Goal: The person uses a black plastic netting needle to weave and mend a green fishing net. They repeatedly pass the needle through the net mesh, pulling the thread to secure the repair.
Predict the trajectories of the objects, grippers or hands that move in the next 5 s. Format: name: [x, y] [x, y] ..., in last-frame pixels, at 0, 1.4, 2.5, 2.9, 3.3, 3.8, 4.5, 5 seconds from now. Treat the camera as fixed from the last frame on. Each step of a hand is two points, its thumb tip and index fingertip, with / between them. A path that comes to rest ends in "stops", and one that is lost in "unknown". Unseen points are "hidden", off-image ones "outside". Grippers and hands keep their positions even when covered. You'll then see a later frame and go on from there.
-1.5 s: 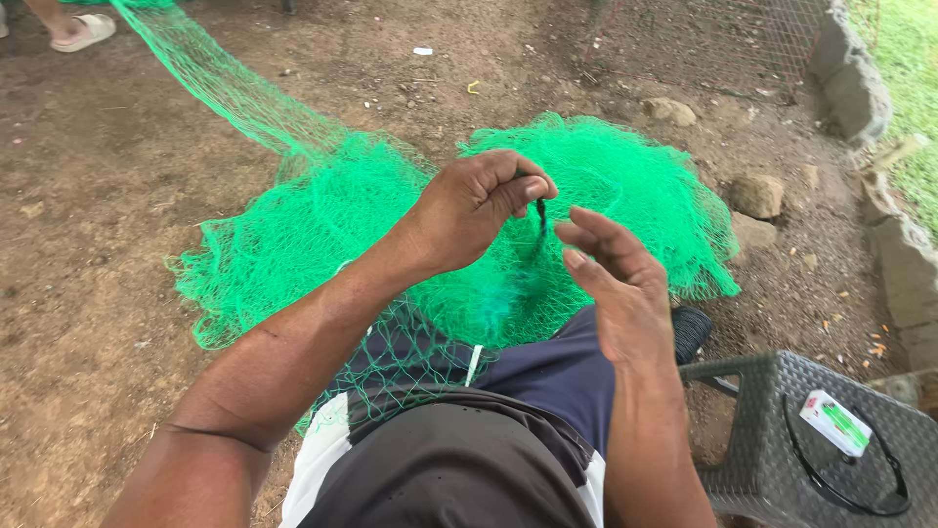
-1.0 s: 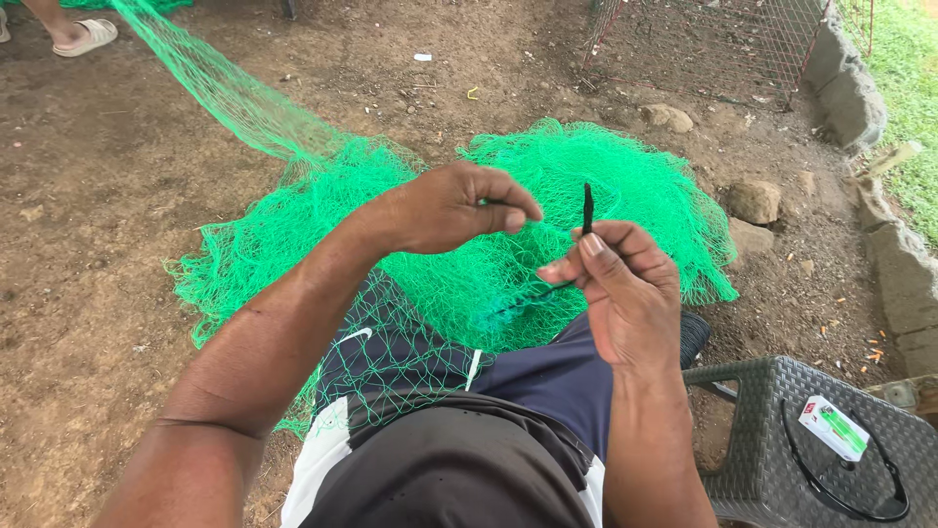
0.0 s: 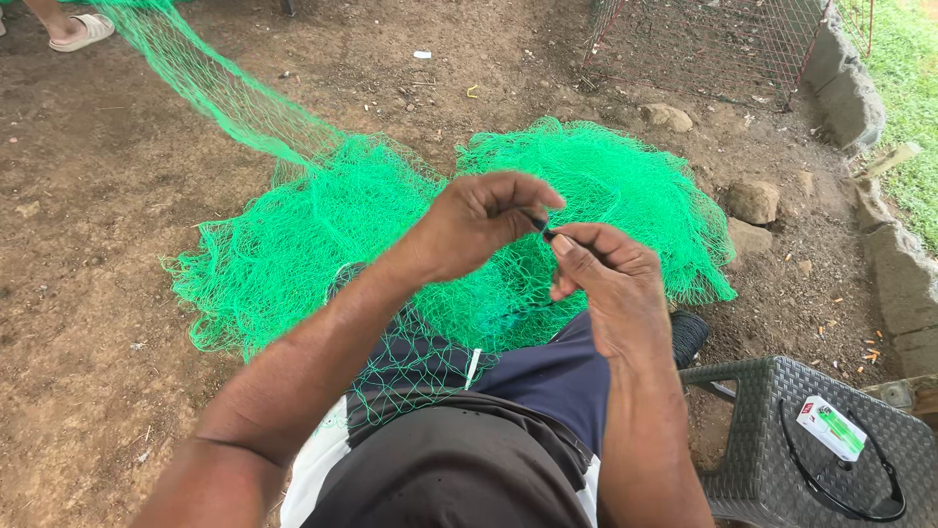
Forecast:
black netting needle with cord: [544, 229] [608, 232] [544, 265] [538, 240] [538, 240] [572, 243] [567, 240] [534, 255]
green fishing net: [454, 260] [488, 256] [482, 255] [485, 254] [485, 253] [479, 258] stops
left hand: [543, 222]/[559, 204] [523, 243]/[526, 236] [534, 244]/[547, 238] [528, 222]/[535, 228] [535, 231]/[538, 241] [520, 240]/[525, 235] [517, 233]/[510, 236] [507, 212]/[522, 226]
right hand: [564, 244]/[556, 236] [613, 259]/[606, 249] [564, 273]/[556, 267] [572, 265]/[563, 258] [549, 269]/[545, 250] [581, 259]/[571, 254] [577, 255]/[573, 253] [552, 270]/[545, 262]

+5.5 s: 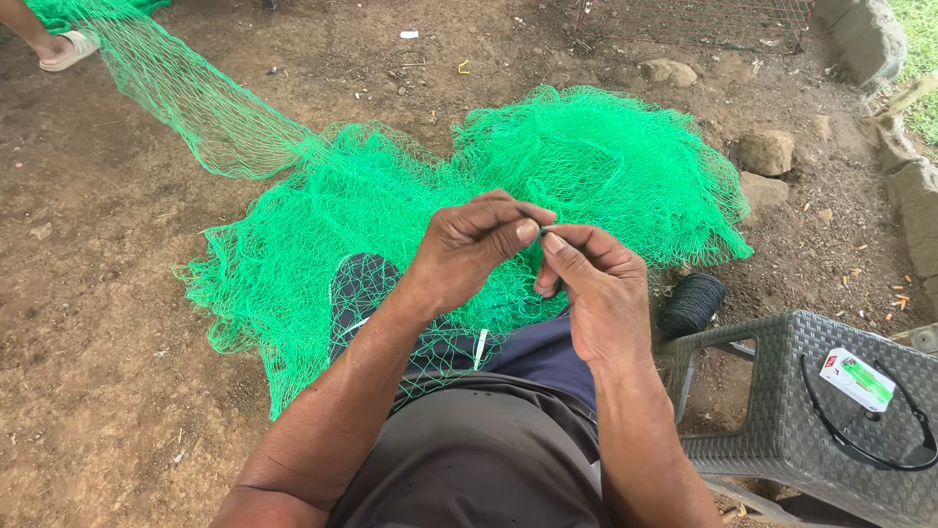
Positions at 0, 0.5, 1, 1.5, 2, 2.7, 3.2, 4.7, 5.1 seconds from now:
black netting needle with cord: [541, 229] [514, 212] [568, 216] [585, 205] [597, 203] [581, 208] [538, 233] [520, 218] [550, 218]
green fishing net: [466, 246] [467, 247] [466, 250] [463, 251] [460, 250] [457, 251] [455, 251] stops
left hand: [530, 232]/[543, 221] [509, 197]/[521, 202] [509, 224]/[518, 215] [502, 206]/[497, 209] [509, 214]/[518, 214] [507, 234]/[503, 230] [510, 221]/[496, 215] [519, 202]/[527, 222] [536, 227]/[547, 211]
right hand: [557, 245]/[547, 239] [554, 255]/[549, 233] [578, 242]/[571, 237] [588, 231]/[583, 228] [602, 231]/[596, 223] [589, 230]/[588, 229] [561, 242]/[559, 235] [534, 242]/[520, 226] [557, 250]/[553, 238]

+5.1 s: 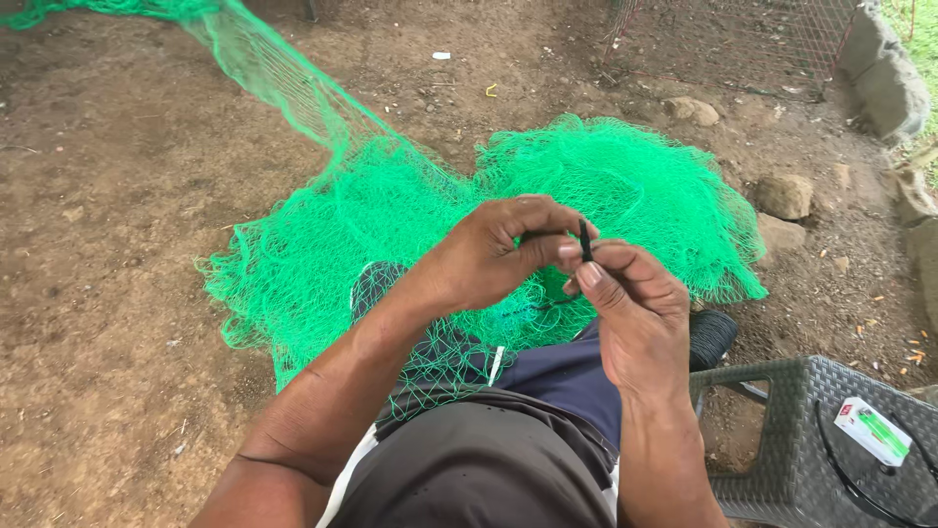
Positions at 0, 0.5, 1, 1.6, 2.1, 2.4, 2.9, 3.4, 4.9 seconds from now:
black netting needle with cord: [585, 242] [652, 228] [659, 227] [662, 234] [682, 232] [654, 227] [605, 255] [611, 251] [650, 227]
left hand: [571, 249]/[582, 235] [535, 213]/[531, 208] [564, 220]/[559, 207] [616, 198]/[615, 201] [591, 238]/[583, 231] [569, 254]/[569, 243] [585, 229]/[592, 223] [605, 245]/[614, 237] [571, 214]/[563, 209]
right hand: [589, 273]/[585, 261] [645, 258]/[641, 252] [652, 254]/[648, 248] [659, 264]/[656, 250] [677, 259]/[673, 251] [660, 252]/[658, 249] [622, 275]/[614, 258] [618, 262]/[608, 251] [641, 246]/[635, 237]

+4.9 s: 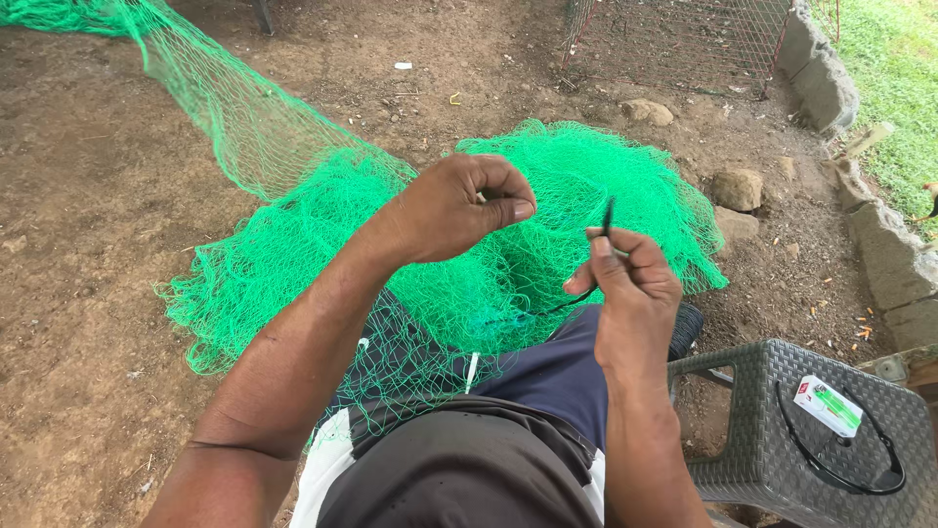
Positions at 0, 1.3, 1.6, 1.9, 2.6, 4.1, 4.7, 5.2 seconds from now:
black netting needle with cord: [607, 221] [543, 225] [577, 230] [611, 227] [555, 238] [613, 219] [553, 236] [566, 234]
left hand: [531, 213]/[523, 209] [554, 199]/[557, 204] [563, 217]/[567, 214] [519, 207]/[521, 204] [538, 214]/[535, 207] [526, 211]/[531, 203] [549, 210]/[555, 207] [558, 232]/[568, 222]
right hand: [600, 240]/[593, 232] [578, 254]/[563, 232] [571, 249]/[564, 239] [600, 248]/[591, 239] [568, 256]/[565, 249] [601, 247]/[593, 238] [568, 255]/[560, 248] [574, 247]/[561, 242]

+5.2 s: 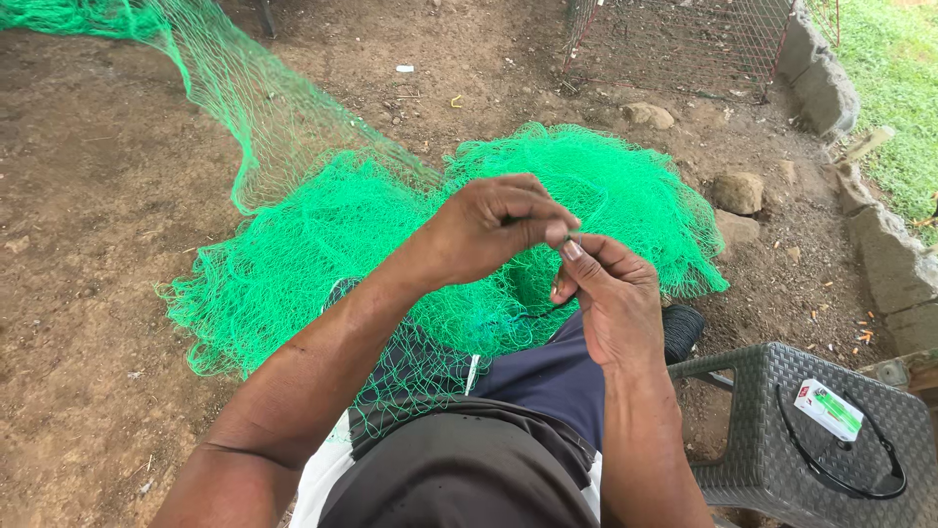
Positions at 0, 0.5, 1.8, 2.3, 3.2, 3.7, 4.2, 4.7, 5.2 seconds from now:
black netting needle with cord: [567, 238] [555, 228] [557, 232] [547, 212] [619, 223] [564, 241] [562, 229] [542, 206] [572, 230]
left hand: [559, 235]/[569, 225] [562, 203]/[564, 208] [550, 225]/[560, 215] [545, 193]/[552, 194] [531, 210]/[526, 207] [560, 224]/[556, 218] [553, 228]/[560, 221] [543, 185]/[543, 190] [571, 220]/[568, 221]
right hand: [575, 251]/[562, 245] [566, 252]/[562, 228] [571, 249]/[559, 245] [577, 263]/[567, 249] [609, 245]/[604, 236] [576, 255]/[569, 255] [575, 248]/[564, 245] [587, 269]/[576, 246] [564, 246]/[557, 238]

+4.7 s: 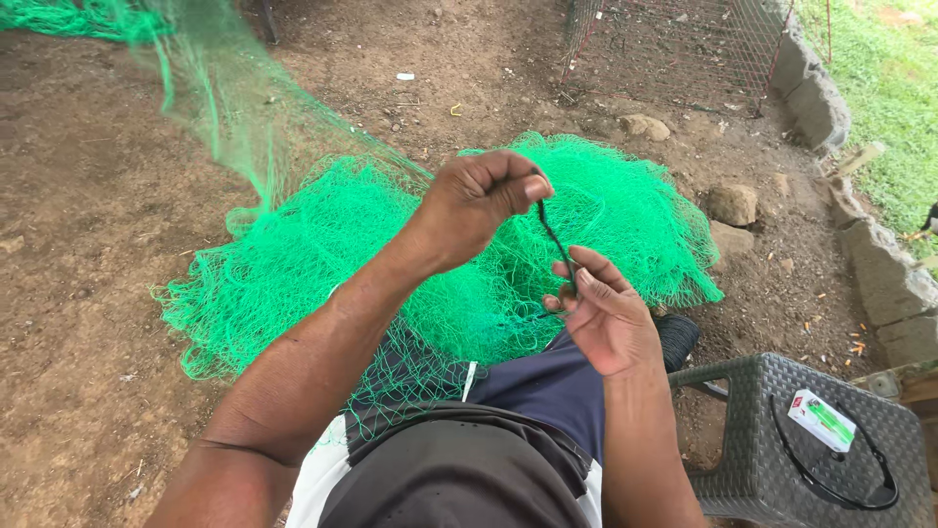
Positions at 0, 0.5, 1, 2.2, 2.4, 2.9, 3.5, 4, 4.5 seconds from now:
black netting needle with cord: [541, 210] [570, 233] [614, 229] [544, 244] [552, 243] [535, 216] [616, 234] [611, 228] [620, 227]
left hand: [542, 189]/[542, 194] [569, 223]/[567, 225] [531, 222]/[534, 219] [530, 220]/[537, 213] [538, 244]/[554, 238] [536, 196]/[538, 196] [543, 236]/[552, 223] [530, 218]/[533, 216] [520, 224]/[525, 215]
right hand: [585, 272]/[574, 249] [563, 250]/[556, 242] [603, 249]/[597, 238] [556, 265]/[545, 255] [562, 261]/[550, 254] [571, 276]/[559, 250] [606, 255]/[601, 244] [615, 247]/[603, 244] [624, 247]/[612, 242]

